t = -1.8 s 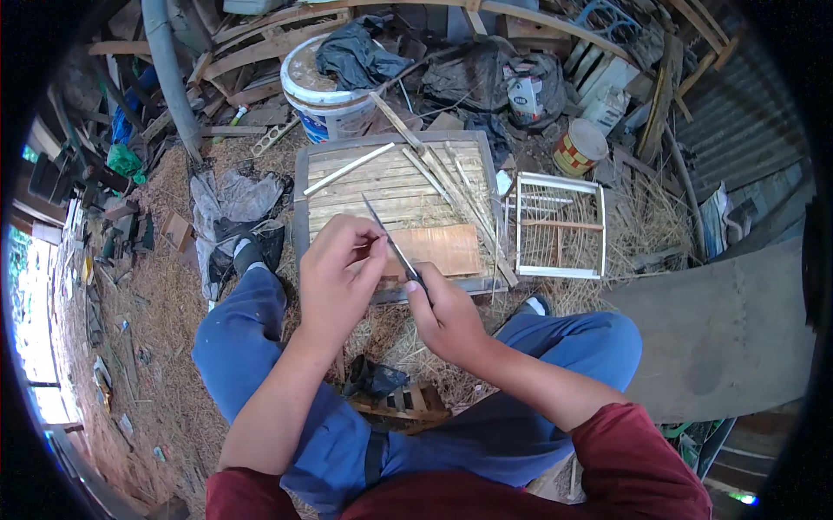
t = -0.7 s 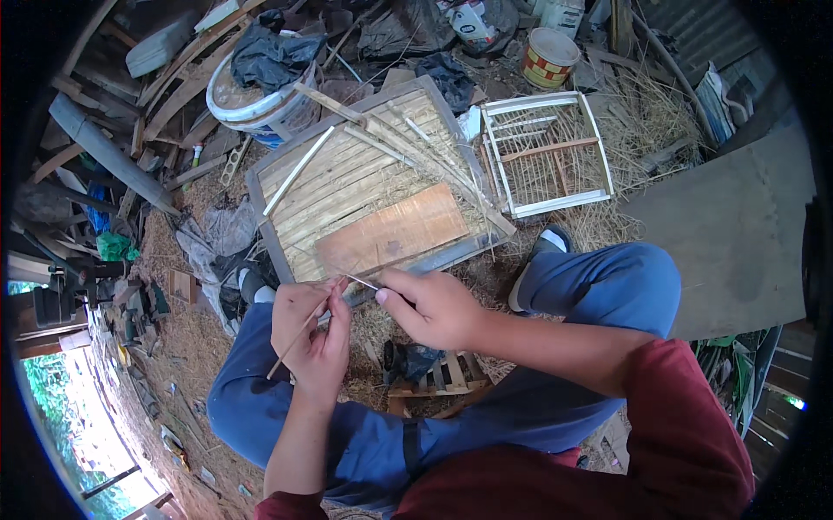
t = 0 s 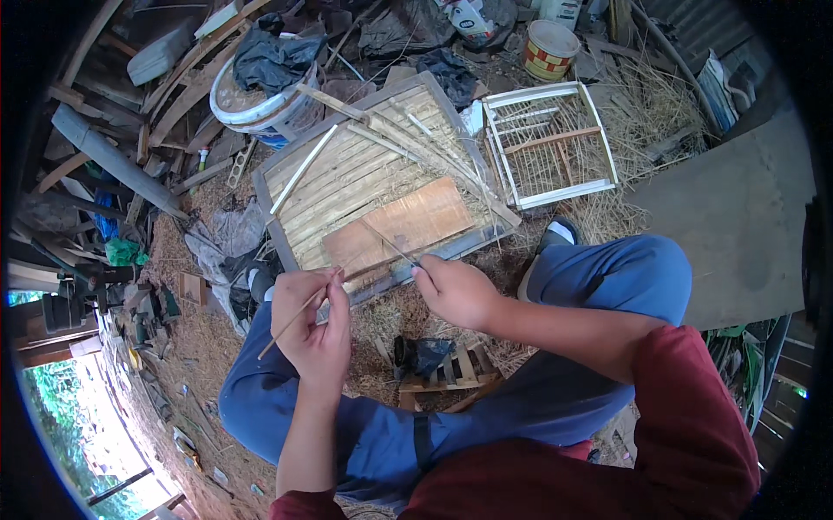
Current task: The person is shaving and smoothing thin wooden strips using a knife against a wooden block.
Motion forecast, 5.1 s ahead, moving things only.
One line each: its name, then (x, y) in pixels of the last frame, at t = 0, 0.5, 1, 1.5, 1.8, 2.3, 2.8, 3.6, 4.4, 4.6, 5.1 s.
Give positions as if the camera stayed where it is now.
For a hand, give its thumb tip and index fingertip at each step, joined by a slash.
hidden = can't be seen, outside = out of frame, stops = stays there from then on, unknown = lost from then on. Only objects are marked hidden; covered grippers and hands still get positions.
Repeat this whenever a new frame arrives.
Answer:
black-handled knife: (406, 256) (398, 253) (390, 254) (379, 264) (397, 227) (453, 181) (453, 177) (463, 214) (450, 220) (440, 225) (421, 243)
thin wooden strip: (306, 305) (286, 309) (275, 317) (271, 320) (268, 315) (353, 248) (374, 248) (362, 257) stops
left hand: (332, 282)/(328, 277) (318, 292)/(312, 287) (312, 291)/(308, 287) (311, 293)/(307, 289) (310, 294)/(300, 293) (298, 285)/(295, 283) (316, 286)/(312, 288) (317, 295)/(320, 298) stops
right hand: (417, 273)/(429, 278) (409, 261)/(407, 279) (399, 265)/(402, 283) (392, 269)/(393, 290) (396, 249)/(398, 268) (432, 199)/(440, 203) (441, 195)/(455, 203) (472, 229)/(478, 230) (461, 234)/(467, 232) (452, 239)/(458, 237) (437, 255)/(443, 253)

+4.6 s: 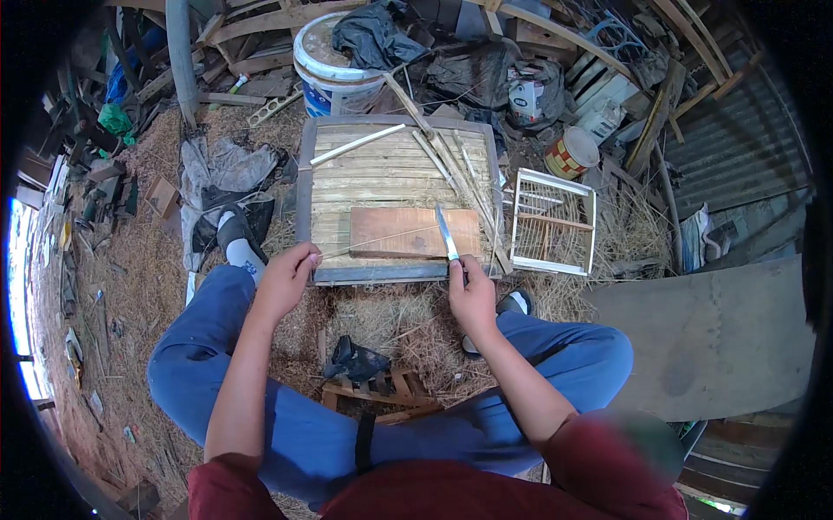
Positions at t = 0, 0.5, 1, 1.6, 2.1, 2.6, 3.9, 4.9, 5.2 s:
black-handled knife: (450, 247) (428, 254) (432, 250) (436, 244) (372, 268) (402, 184) stops
thin wooden strip: (372, 240) (370, 242) (368, 242) (377, 239) (380, 241) (332, 232) (388, 133) (367, 140) (402, 156)
left hand: (315, 257)/(315, 258) (317, 256)/(316, 258) (319, 257)/(318, 259) (325, 253)/(324, 253) (330, 251)/(329, 250) (266, 237)/(262, 233) (333, 114)/(344, 122) (233, 124)/(218, 121) (390, 159)/(389, 154)
right hand: (454, 262)/(456, 264) (436, 270)/(438, 272) (438, 267)/(440, 272) (439, 259)/(440, 262) (382, 281)/(388, 282) (415, 182)/(418, 175) (473, 177)/(473, 178) (468, 124)/(466, 128) (431, 136)/(429, 141)

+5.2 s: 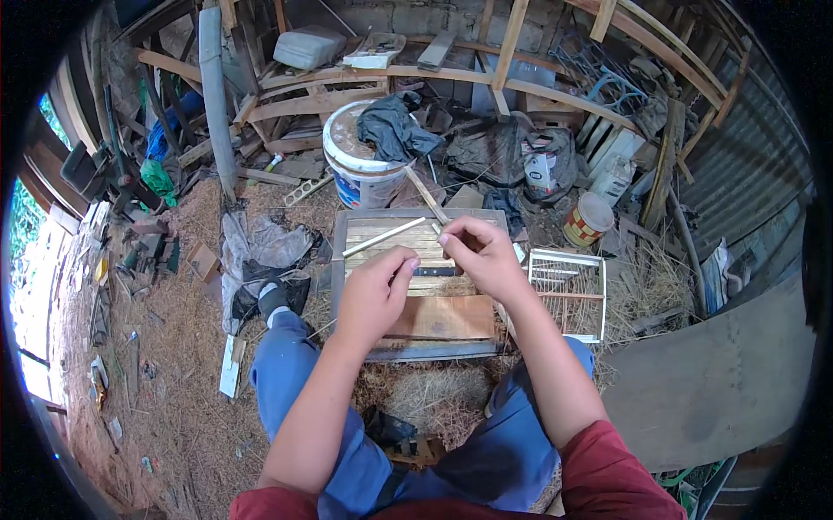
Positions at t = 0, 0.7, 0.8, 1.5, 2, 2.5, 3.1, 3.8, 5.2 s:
black-handled knife: (423, 272) (416, 269) (413, 267) (463, 218) (503, 206) (442, 261) (427, 274) stops
thin wooden strip: (419, 256) (368, 259) (363, 261) (388, 257) (402, 256) (405, 264) (428, 287) stops
left hand: (408, 260)/(407, 255) (397, 266)/(401, 268) (395, 265)/(398, 265) (402, 258)/(404, 251) (403, 264)/(403, 263) (405, 267)/(412, 269) (418, 282)/(425, 281) (415, 282)/(417, 296) (417, 283)/(414, 294)
right hand: (444, 236)/(442, 240) (439, 276)/(441, 268) (441, 272)/(442, 265) (475, 249)/(464, 254) (496, 245)/(494, 237) (448, 278)/(454, 277) (444, 289)/(457, 286) (440, 296)/(459, 287) (440, 295)/(460, 291)

